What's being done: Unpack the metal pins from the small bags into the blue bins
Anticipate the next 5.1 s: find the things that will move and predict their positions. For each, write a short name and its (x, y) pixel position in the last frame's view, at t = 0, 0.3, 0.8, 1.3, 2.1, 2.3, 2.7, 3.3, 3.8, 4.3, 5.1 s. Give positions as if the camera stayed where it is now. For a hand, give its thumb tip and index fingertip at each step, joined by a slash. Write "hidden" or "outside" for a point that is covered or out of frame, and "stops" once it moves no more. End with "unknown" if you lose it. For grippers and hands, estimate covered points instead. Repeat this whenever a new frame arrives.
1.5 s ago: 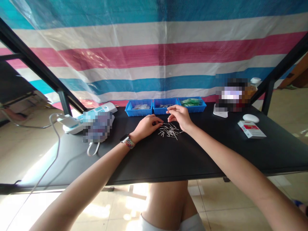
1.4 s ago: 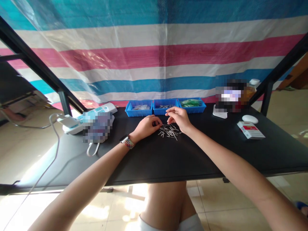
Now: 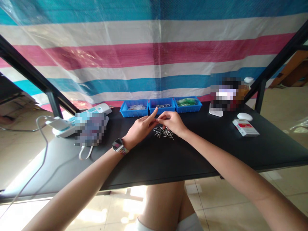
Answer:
left hand: (157, 123)/(158, 111) (158, 123)/(159, 113) (154, 115)/(153, 121) (153, 115)/(152, 121) (153, 114)/(152, 122) (154, 117)/(152, 122) (155, 119)/(153, 120) (154, 129)/(157, 127) (154, 123)/(152, 121) (157, 119)/(154, 118) (156, 117)/(152, 121)
right hand: (155, 120)/(158, 121) (155, 119)/(160, 118) (160, 114)/(164, 113) (160, 115)/(163, 113) (159, 118)/(161, 115) (159, 119)/(161, 115) (160, 117)/(162, 116) (166, 112)/(165, 109) (163, 117)/(162, 116) (157, 118)/(158, 121) (159, 117)/(161, 116)

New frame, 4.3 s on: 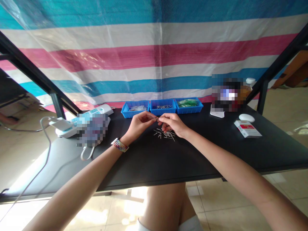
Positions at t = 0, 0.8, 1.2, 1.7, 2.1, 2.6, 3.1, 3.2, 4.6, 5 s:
metal pin: (158, 119) (158, 117) (157, 117) (157, 117) (162, 114) hidden hidden hidden hidden hidden
left hand: (158, 120)/(155, 119) (157, 118)/(153, 122) (154, 115)/(152, 121) (155, 119)/(152, 121) (155, 123)/(155, 123) (156, 130)/(157, 131) (157, 131)/(156, 131) (156, 131)/(156, 131) (155, 117)/(154, 126) (157, 119)/(153, 122)
right hand: (158, 119)/(159, 121) (160, 118)/(161, 117) (160, 119)/(163, 118) (161, 118)/(162, 117) (163, 113)/(166, 113) (171, 111)/(169, 110) (167, 115)/(164, 115) (167, 115)/(164, 115) (158, 118)/(160, 118) (160, 116)/(161, 117)

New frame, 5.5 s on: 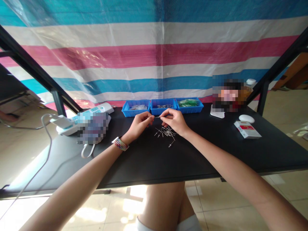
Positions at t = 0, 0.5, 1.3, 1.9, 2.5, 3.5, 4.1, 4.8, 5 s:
left hand: (156, 117)/(152, 122) (157, 118)/(153, 119) (157, 118)/(154, 120) (157, 124)/(157, 123) (156, 132)/(160, 130) (158, 122)/(155, 118) (157, 118)/(153, 121) stops
right hand: (159, 118)/(162, 117) (159, 117)/(162, 117) (162, 117)/(164, 116) (163, 117)/(167, 117) (169, 110)/(168, 109) (158, 119)/(161, 120) (159, 116)/(161, 117) (160, 118)/(163, 117) (161, 118)/(163, 117)

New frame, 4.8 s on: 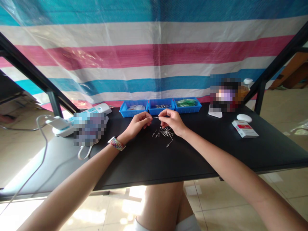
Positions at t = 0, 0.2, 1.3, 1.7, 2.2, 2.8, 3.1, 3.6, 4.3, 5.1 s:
left hand: (153, 119)/(151, 121) (154, 120)/(151, 121) (152, 126)/(151, 124) (153, 118)/(149, 118) (152, 115)/(151, 121) (154, 118)/(152, 120) (154, 118)/(151, 122) (154, 120)/(151, 119) (154, 133)/(157, 131) (155, 119)/(154, 120)
right hand: (158, 118)/(160, 117) (158, 118)/(161, 117) (164, 112)/(163, 114) (158, 118)/(160, 119) (157, 118)/(161, 117) (157, 118)/(160, 117) (158, 119)/(160, 118) (158, 117)/(162, 117) (168, 112)/(166, 110) (161, 115)/(160, 116)

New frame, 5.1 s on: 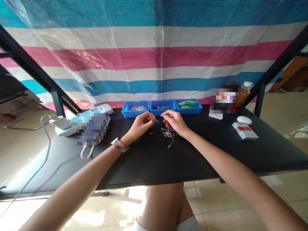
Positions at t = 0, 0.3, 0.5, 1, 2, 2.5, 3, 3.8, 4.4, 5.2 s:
metal pin: (156, 120) (158, 121) (159, 119) (157, 118) (158, 118) (161, 106) hidden hidden hidden hidden
metal pin: (153, 133) (153, 133) (153, 133) (153, 133) (153, 133) (153, 133) (155, 127) (157, 118) stops
left hand: (157, 120)/(155, 121) (158, 121)/(155, 121) (158, 121)/(156, 120) (155, 118)/(152, 123) (157, 120)/(154, 121) (157, 126)/(156, 125) (154, 129)/(155, 128) (157, 118)/(151, 118) (157, 116)/(154, 125) (158, 118)/(153, 121)
right hand: (162, 116)/(162, 117) (159, 120)/(160, 121) (159, 120)/(161, 119) (160, 119)/(161, 116) (161, 118)/(163, 117) (166, 109)/(168, 106) (163, 115)/(164, 114) (158, 118)/(159, 120) (159, 119)/(161, 115) (159, 119)/(161, 116)

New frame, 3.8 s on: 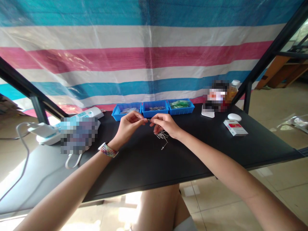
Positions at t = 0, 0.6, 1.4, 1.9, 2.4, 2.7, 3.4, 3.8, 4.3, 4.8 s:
metal pin: (164, 146) (164, 146) (164, 146) (164, 146) (164, 146) (164, 146) (157, 132) (153, 123) (151, 121) (149, 119)
left hand: (148, 120)/(142, 120) (148, 118)/(146, 127) (149, 120)/(145, 124) (150, 122)/(146, 124) (150, 123)/(146, 120) (156, 133)/(154, 132) (156, 146)/(157, 145) (153, 125)/(150, 125) (152, 123)/(149, 123) (147, 118)/(144, 125)
right hand: (149, 120)/(151, 122) (150, 121)/(153, 117) (151, 121)/(153, 118) (153, 119)/(154, 118) (152, 120)/(157, 119) (160, 108)/(160, 107) (160, 114)/(159, 115) (153, 118)/(154, 121) (149, 120)/(153, 124) (151, 121)/(154, 120)

